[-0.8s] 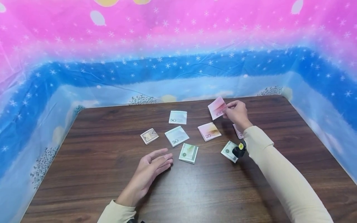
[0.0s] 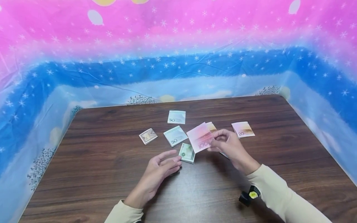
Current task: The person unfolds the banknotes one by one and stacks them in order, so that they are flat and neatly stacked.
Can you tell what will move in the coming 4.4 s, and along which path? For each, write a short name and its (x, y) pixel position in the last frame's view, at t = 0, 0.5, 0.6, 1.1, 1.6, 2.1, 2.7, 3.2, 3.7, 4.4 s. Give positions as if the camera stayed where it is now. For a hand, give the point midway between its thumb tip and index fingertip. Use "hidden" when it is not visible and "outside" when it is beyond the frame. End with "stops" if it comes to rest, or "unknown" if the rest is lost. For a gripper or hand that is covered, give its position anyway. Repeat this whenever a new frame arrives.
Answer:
pink 100 banknote: (200, 138) (190, 152) (189, 153) (189, 157) (191, 157) (189, 159) (190, 158) (191, 157) (195, 160) (194, 160)
left hand: (174, 154) (179, 154) (179, 153) (179, 154) (184, 152) (185, 151) (186, 153) (181, 151) (175, 154) (172, 157)
right hand: (206, 139) (198, 153) (197, 155) (192, 156) (187, 156) (184, 158) (186, 158) (195, 156) (201, 154) (205, 155)

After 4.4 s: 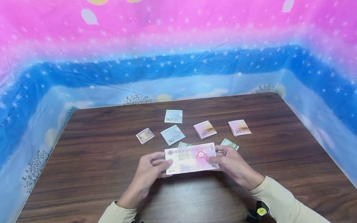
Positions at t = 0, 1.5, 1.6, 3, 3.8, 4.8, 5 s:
pink 100 banknote: (191, 159) (191, 178) stops
pale green 50 banknote: (173, 135) (173, 135) (173, 135) (174, 135) (175, 134) (178, 138) (178, 141)
left hand: (169, 157) (169, 173) (169, 172) (170, 143) (170, 141) (165, 139) (166, 140)
right hand: (202, 154) (205, 167) (205, 166) (182, 134) (180, 131) (184, 139) (184, 141)

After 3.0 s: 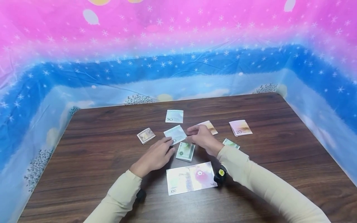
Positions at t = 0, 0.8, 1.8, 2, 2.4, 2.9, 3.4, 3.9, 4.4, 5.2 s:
pale green 50 banknote: (175, 134) (176, 134) (178, 138) (179, 141) (180, 143) (183, 143) (183, 143) (184, 142) (187, 143) (190, 144)
left hand: (171, 143) (171, 141) (166, 139) (167, 140) (170, 141) (177, 139) (180, 140) (179, 139) (173, 141) (170, 145)
right hand: (183, 134) (180, 131) (185, 138) (185, 141) (185, 144) (182, 145) (180, 146) (183, 146) (191, 144) (198, 141)

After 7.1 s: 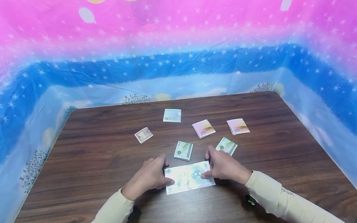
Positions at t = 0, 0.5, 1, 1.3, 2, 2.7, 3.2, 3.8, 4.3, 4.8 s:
pale green 50 banknote: (172, 115) (172, 115) (172, 115) (173, 116) (173, 118) (175, 122) (177, 125) (181, 128) (180, 137) (182, 141)
left hand: (169, 172) (159, 141) (166, 124) (169, 123) (172, 126) (173, 133) (176, 138) (167, 132) (167, 136) (171, 138)
right hand: (200, 165) (197, 153) (183, 131) (180, 126) (179, 122) (179, 122) (180, 125) (186, 129) (187, 139) (187, 142)

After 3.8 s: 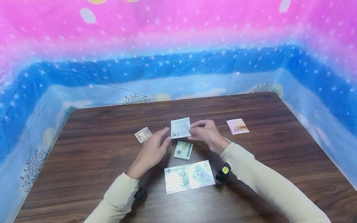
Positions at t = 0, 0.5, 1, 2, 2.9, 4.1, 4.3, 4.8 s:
pale green 50 banknote: (181, 128) (180, 137) (182, 141) (185, 140) (188, 144) (190, 170) (189, 175) (189, 177)
left hand: (167, 132) (167, 136) (171, 138) (180, 134) (171, 139) (168, 166) (168, 170) (167, 171)
right hand: (186, 129) (187, 139) (187, 142) (182, 140) (192, 139) (203, 163) (202, 168) (201, 166)

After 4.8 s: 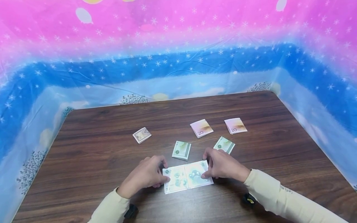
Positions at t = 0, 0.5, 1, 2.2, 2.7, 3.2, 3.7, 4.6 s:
pink-brown 20 banknote: (201, 128) (201, 128) (200, 127) (199, 127) (193, 130) (182, 139) stops
left hand: (166, 172) (165, 162) (165, 155) (167, 149) (170, 142) (171, 140) (171, 139) (178, 137)
right hand: (199, 166) (201, 152) (203, 131) (203, 127) (198, 131) (189, 141) (185, 144) (178, 143)

